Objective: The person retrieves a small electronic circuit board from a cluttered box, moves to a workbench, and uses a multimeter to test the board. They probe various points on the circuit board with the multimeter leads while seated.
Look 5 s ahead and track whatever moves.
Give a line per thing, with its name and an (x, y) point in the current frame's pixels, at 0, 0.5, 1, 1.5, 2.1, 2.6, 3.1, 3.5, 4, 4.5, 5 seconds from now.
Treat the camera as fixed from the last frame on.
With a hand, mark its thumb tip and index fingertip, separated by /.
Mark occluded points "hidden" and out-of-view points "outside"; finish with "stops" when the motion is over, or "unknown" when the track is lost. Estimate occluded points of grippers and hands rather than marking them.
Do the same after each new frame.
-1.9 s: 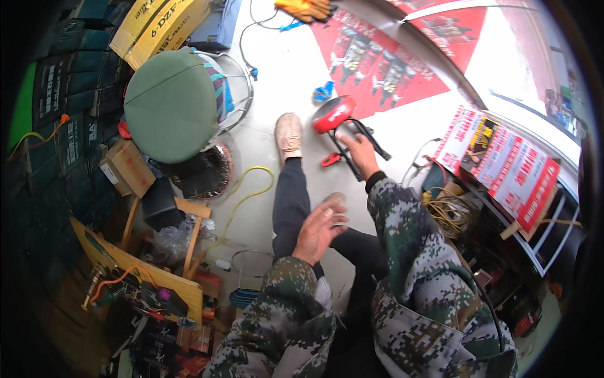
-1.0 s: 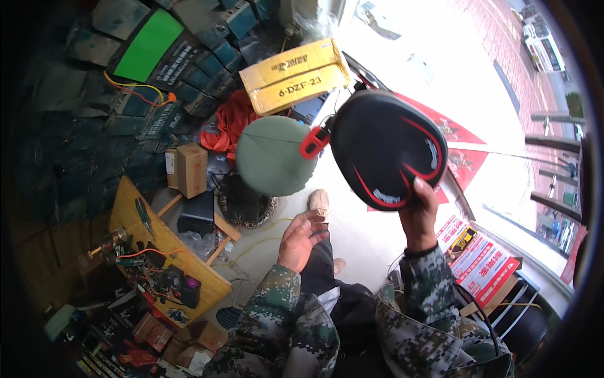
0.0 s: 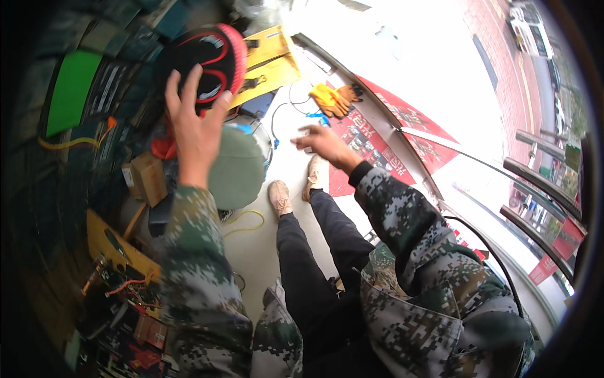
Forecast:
small red and black padded seat with metal legs: (203, 66) (197, 70) (204, 75) (195, 64) (220, 78) stops
pair of orange work gloves: (334, 98) (334, 98) (340, 104) (328, 149) (252, 187) (255, 179) stops
left hand: (226, 101)/(198, 72) (226, 89)/(189, 58) (221, 85)/(180, 62) (225, 87)/(188, 55) (259, 301)/(233, 288) (271, 317)/(245, 304) (292, 337)/(293, 335) (270, 361)/(273, 358) (285, 362)/(292, 361) (291, 362)/(299, 361) outside
right hand: (295, 138)/(300, 130) (361, 145)/(372, 130) (346, 113)/(349, 95) (332, 150)/(331, 148) (255, 223)/(268, 196) (333, 240)/(338, 221) (434, 272)/(434, 273) (379, 327)/(385, 320) (250, 369)/(243, 366) (320, 308)/(319, 301) (323, 316)/(326, 311)

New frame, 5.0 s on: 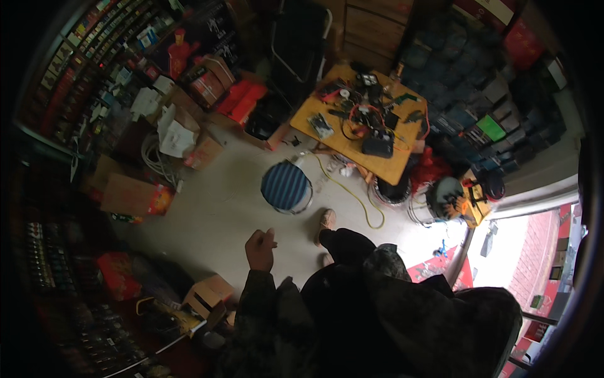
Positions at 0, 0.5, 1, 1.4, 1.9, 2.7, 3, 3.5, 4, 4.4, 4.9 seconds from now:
left hand: (270, 233)/(267, 247) (249, 198)/(244, 211) (255, 152)/(246, 161) (242, 148)/(231, 155) (241, 143)/(231, 150) (246, 140)/(235, 148) (267, 134)/(257, 140) (242, 116)/(234, 122) (244, 120)/(237, 125) (274, 112)/(266, 118) (299, 140)/(294, 146)
right hand: (370, 282)/(371, 284) (358, 272)/(358, 275) (341, 282)/(340, 285) (320, 296)/(317, 298) (376, 319)/(373, 315) (320, 267)/(320, 267) (345, 192)/(344, 195) (284, 168)/(286, 172) (286, 174)/(288, 177) (309, 168)/(313, 169) (325, 189)/(325, 190)

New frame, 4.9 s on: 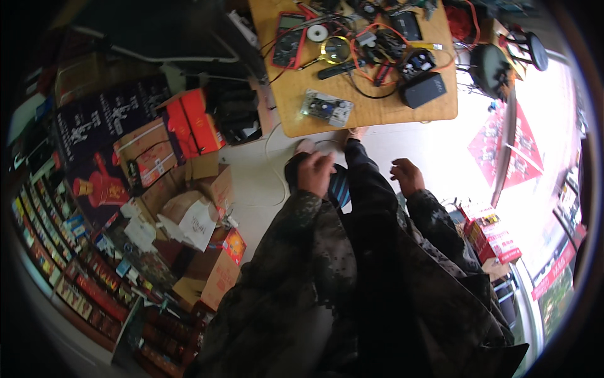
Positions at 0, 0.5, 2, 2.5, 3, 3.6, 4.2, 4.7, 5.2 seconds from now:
small circuit board: (327, 108) (327, 108) (327, 108) (327, 108) (327, 108) (331, 99) (337, 101) (345, 98) (337, 106)
left hand: (331, 154)/(329, 162) (309, 148)/(309, 158) unknown
right hand: (393, 169)/(391, 164) (378, 166)/(379, 160) (369, 222)/(372, 229) (377, 212)/(379, 219) (373, 215)/(380, 223) (340, 116)/(350, 90) (343, 117)/(360, 84) (342, 111)/(369, 85) (337, 132)/(367, 102)

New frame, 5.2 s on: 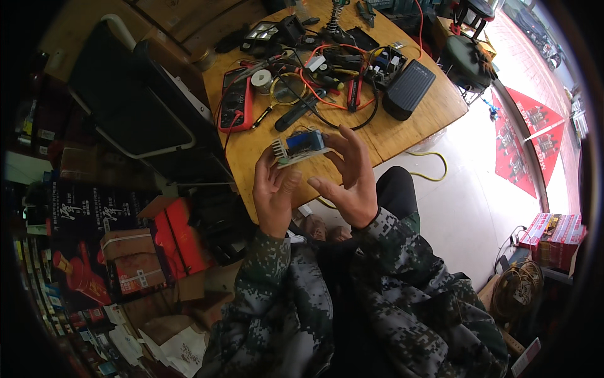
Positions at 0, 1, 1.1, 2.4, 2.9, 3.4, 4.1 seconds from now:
small circuit board: (301, 147) (263, 147) (264, 146) (283, 152) stops
left hand: (297, 169)/(278, 143) (219, 166)/(250, 149) (219, 166)/(250, 148) (252, 164)/(258, 145) (252, 162)/(260, 150) (252, 163)/(257, 148) (254, 172)/(258, 146)
right hand: (312, 184)/(340, 127) (298, 156)/(302, 125) (297, 156)/(302, 126) (306, 165)/(308, 139) (306, 168)/(307, 141) stops

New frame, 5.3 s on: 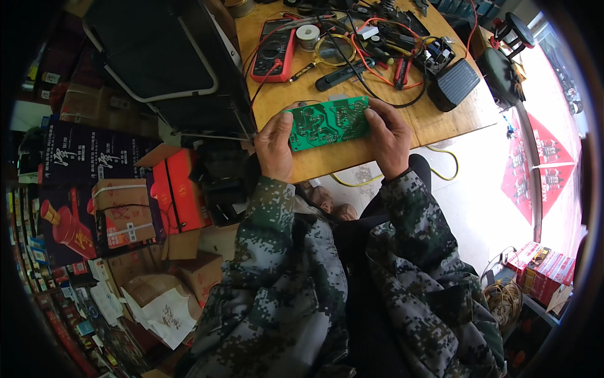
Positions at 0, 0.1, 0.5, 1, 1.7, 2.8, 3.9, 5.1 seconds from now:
small circuit board: (327, 123) (327, 124) (326, 123) (322, 124) (337, 114) (329, 121) (335, 129) (333, 128)
pair of multimeter test probes: (301, 22) (301, 22) (301, 22) (301, 22) (301, 22) (301, 22) (291, 24) (367, 167)
left hand: (284, 114)/(295, 107) (284, 114)/(296, 109) (283, 116)/(294, 108) (280, 118)/(291, 107) (309, 145)/(316, 130) (299, 149)/(306, 141) (280, 35)/(272, 28) (337, 234)/(338, 203)
right hand: (369, 113)/(366, 100) (369, 113)/(366, 100) (369, 114)/(365, 101) (362, 119)/(359, 100) (371, 114)/(372, 105) (363, 129)/(367, 118) (381, 139)/(377, 131) (360, 178)/(343, 187)

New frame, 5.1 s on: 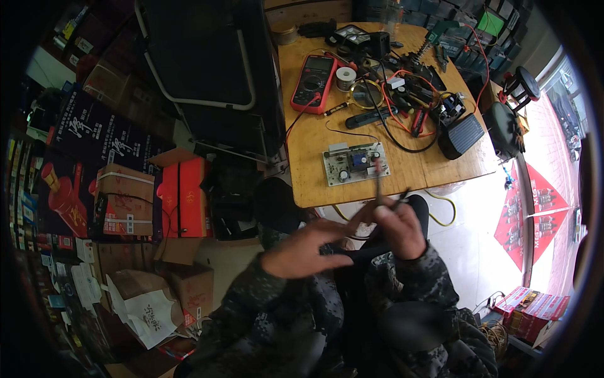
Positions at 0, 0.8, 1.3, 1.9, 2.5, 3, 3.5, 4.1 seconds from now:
red multimeter: (313, 83) (311, 84) (310, 84) (313, 84) (309, 85) (312, 84) (316, 89) (319, 105)
pair of multimeter test probes: (386, 198) (415, 152) (413, 154) (414, 152) (413, 153) (414, 153) (415, 154) (419, 155)
left hand: (350, 255)/(353, 229) (314, 79)/(299, 84) (309, 84)/(299, 81) (310, 83)/(302, 80) (302, 75)/(300, 81) (308, 89)/(308, 78) (315, 95)/(309, 86) (322, 113)/(313, 104)
right hand: (378, 207)/(362, 214) (404, 156)/(407, 165) (402, 159)/(408, 168) (403, 159)/(408, 169) (403, 159)/(409, 168) (403, 159)/(410, 168) (405, 159)/(412, 169) (408, 160)/(411, 168)

